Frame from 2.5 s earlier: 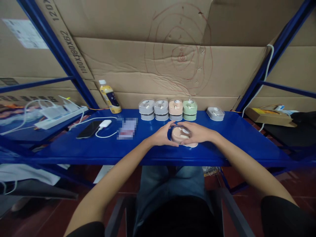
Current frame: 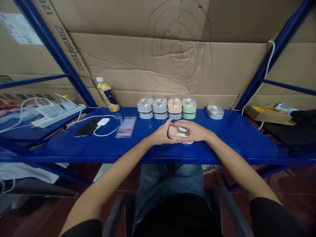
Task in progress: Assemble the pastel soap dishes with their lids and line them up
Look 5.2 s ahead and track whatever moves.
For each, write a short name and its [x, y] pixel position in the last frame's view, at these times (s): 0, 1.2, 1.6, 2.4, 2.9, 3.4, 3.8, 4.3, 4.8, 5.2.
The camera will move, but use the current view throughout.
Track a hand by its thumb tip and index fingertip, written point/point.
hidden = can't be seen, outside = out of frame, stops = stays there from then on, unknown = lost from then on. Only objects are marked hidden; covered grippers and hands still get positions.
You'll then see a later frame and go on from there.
peach soap dish: [179, 134] [203, 116] [200, 112] stops
green soap dish: [189, 105] [189, 105] [189, 105] [185, 129] [177, 129] [177, 131] [173, 121] [176, 130] stops
clear plastic lid: [179, 130] [203, 114] [200, 109] stops
clear plastic lid: [189, 102] [189, 102] [189, 102] [185, 123] [177, 126] [194, 114] [196, 115] [196, 117] [179, 127] [177, 128]
left hand: [178, 143]/[175, 117] [173, 132]/[172, 123] [173, 132]/[172, 124] [172, 131]/[174, 118] [176, 137]/[172, 118] [175, 139]/[177, 125] [171, 126]/[171, 125] [174, 136]/[174, 130] [176, 143]/[173, 116] [176, 141]/[175, 121]
right hand: [178, 143]/[170, 126] [199, 122]/[204, 114] [193, 115]/[198, 102] [195, 139]/[188, 118] [184, 139]/[176, 119] [189, 117]/[188, 111] [192, 113]/[191, 114] [191, 113]/[191, 115] [176, 139]/[174, 122] [178, 143]/[172, 123]

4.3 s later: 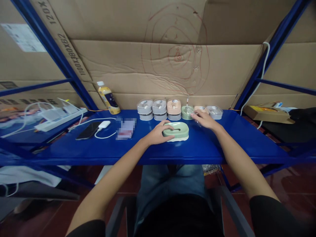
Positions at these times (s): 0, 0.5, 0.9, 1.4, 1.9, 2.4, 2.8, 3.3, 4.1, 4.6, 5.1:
green soap dish: [176, 131] [178, 131] [177, 132] [210, 98] [214, 106] [214, 106] [214, 106] [214, 106] [214, 106] stops
clear plastic lid: [196, 118] [178, 128] [177, 129] [211, 94] [215, 103] [214, 103] [214, 103] [214, 103] [214, 103] stops
left hand: [174, 137]/[174, 131] [176, 143]/[172, 117] [176, 142]/[175, 122] [172, 129]/[168, 118] [173, 130]/[170, 120] [173, 131]/[170, 121] [173, 131]/[170, 121] [172, 131]/[170, 122] [172, 132]/[171, 124] stops
right hand: [190, 114]/[191, 115] [176, 140]/[174, 123] [178, 144]/[172, 124] [206, 102]/[214, 91] [209, 106]/[220, 101] [208, 105]/[219, 102] [209, 105]/[219, 102] [208, 107]/[221, 101] [208, 108]/[219, 101] [210, 107]/[220, 102] [197, 112]/[199, 105]

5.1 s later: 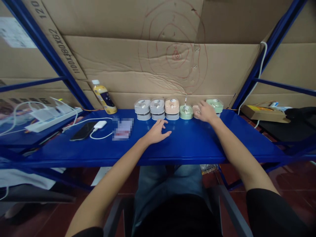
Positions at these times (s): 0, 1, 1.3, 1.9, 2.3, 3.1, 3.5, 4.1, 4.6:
green soap dish: [186, 113] [187, 120] [187, 127] [178, 134] stops
clear plastic lid: [186, 109] [187, 116] [187, 122] [178, 121] [192, 119] [193, 119] [183, 122] [176, 129] [175, 131]
left hand: [171, 132]/[169, 125] [171, 132]/[169, 125] [174, 138]/[169, 120] [175, 144]/[174, 118] [174, 139]/[177, 134] [172, 143]/[175, 136] [172, 143]/[176, 123] [174, 143]/[170, 115] [174, 144]/[172, 117]
right hand: [195, 112]/[197, 104] [182, 117]/[190, 113] [181, 127]/[185, 117] [176, 132]/[174, 118] [188, 124]/[192, 117] [188, 125]/[193, 118] [181, 131]/[179, 116] [173, 142]/[170, 124] [174, 143]/[171, 126]

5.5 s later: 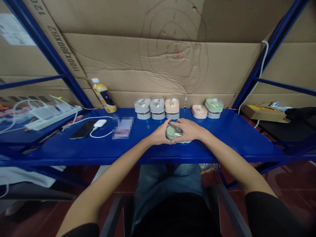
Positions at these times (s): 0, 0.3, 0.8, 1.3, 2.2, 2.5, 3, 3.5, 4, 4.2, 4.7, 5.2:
green soap dish: [176, 133] [176, 133] [177, 133] [179, 125] [193, 109] [197, 105] [200, 105] stops
peach soap dish: [172, 105] [172, 105] [172, 105] [172, 105] [172, 105] [172, 105] [171, 106] [174, 121] [174, 129] [175, 131] [174, 126] [174, 128]
clear plastic lid: [176, 130] [176, 131] [177, 130] [180, 122] [194, 106] [197, 102] [200, 102] stops
clear plastic lid: [172, 102] [172, 102] [172, 102] [172, 102] [172, 102] [172, 102] [171, 102] [174, 117] [174, 126] [176, 124] [185, 114] [192, 117]
left hand: [175, 144]/[171, 117] [175, 145]/[172, 117] [175, 143]/[174, 118] [172, 133]/[168, 112] [171, 131]/[169, 118] [171, 131]/[169, 119] [170, 131]/[169, 120] [167, 120]/[168, 116] [176, 139]/[171, 118] [175, 141]/[170, 116] [173, 133]/[174, 128] [172, 134]/[172, 127]
right hand: [172, 144]/[169, 124] [172, 143]/[169, 126] [173, 127]/[169, 122] [182, 130]/[177, 115] unknown

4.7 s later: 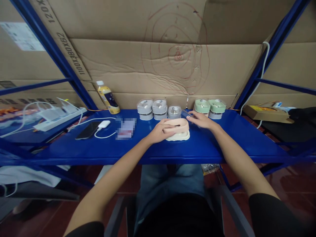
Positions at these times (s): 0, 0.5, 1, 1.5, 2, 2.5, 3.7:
peach soap dish: [176, 127] [176, 128] [178, 130] [179, 131] [180, 131] [179, 131] [188, 117]
clear plastic lid: [187, 115] [194, 117] [183, 119] [181, 121] [180, 126] [178, 127] [188, 113]
left hand: [175, 133]/[176, 128] [174, 135]/[174, 128] [177, 139]/[172, 119] [178, 140]/[174, 119] [179, 143]/[170, 115] [178, 140]/[172, 117] [179, 125]/[179, 118]
right hand: [185, 117]/[186, 115] [189, 111]/[190, 118] [182, 126]/[180, 115] [180, 130]/[177, 115] [180, 135]/[175, 121] [178, 139]/[176, 122] [189, 121]/[191, 120]

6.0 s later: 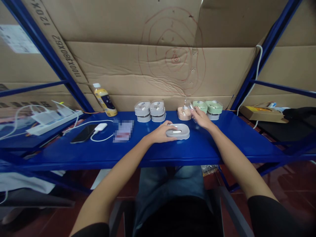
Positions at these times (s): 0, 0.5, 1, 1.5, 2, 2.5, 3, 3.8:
grey soap dish: [178, 131] [177, 131] [176, 131] [176, 125] [183, 109] stops
grey soap dish: [157, 108] [157, 108] [157, 108] [157, 108] [157, 108] [157, 108] [157, 108] [174, 123]
clear plastic lid: [194, 114] [177, 127] [176, 127] [176, 123] [183, 105] stops
left hand: [177, 140]/[178, 131] [175, 143]/[172, 117] [172, 140]/[173, 121] [168, 126]/[168, 122] [167, 124]/[167, 121] [168, 125]/[167, 122] [165, 121]/[165, 112] [172, 132]/[177, 118]
right hand: [190, 109]/[189, 110] [178, 138]/[174, 122] [180, 141]/[175, 121] [176, 132]/[178, 118] [182, 113]/[190, 104] [180, 110]/[188, 104] [181, 111]/[192, 103] [179, 115]/[181, 109]

